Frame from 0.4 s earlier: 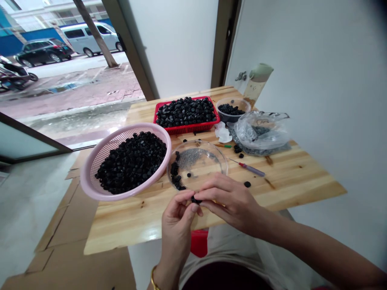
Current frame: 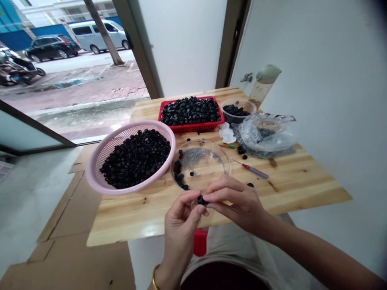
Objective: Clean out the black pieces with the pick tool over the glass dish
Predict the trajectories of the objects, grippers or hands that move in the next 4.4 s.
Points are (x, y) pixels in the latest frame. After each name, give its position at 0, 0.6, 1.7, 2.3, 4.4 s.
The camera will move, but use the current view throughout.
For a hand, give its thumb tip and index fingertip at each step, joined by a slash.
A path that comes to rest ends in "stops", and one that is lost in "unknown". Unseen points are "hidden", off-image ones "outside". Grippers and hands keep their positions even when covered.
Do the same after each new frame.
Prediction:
small black piece: (202, 200) (204, 203) (200, 204) (207, 215) hidden
left hand: (202, 205)/(198, 194) (204, 207)/(201, 199) (200, 208)/(197, 199) (206, 220)/(206, 212) unknown
right hand: (209, 202)/(206, 202) (209, 205)/(206, 205) (205, 209)/(201, 207) (208, 226)/(212, 209) (193, 123)/(189, 121)

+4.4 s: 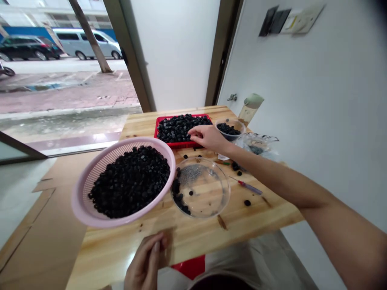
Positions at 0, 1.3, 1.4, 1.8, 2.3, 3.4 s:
small black piece: hidden (241, 175) (242, 180) (234, 188) (205, 201) (194, 220)
right hand: (192, 142)/(188, 140) (241, 177)/(239, 176) (243, 181)/(240, 180) (236, 189)/(229, 188) (208, 204)/(205, 201) (197, 221)/(193, 214)

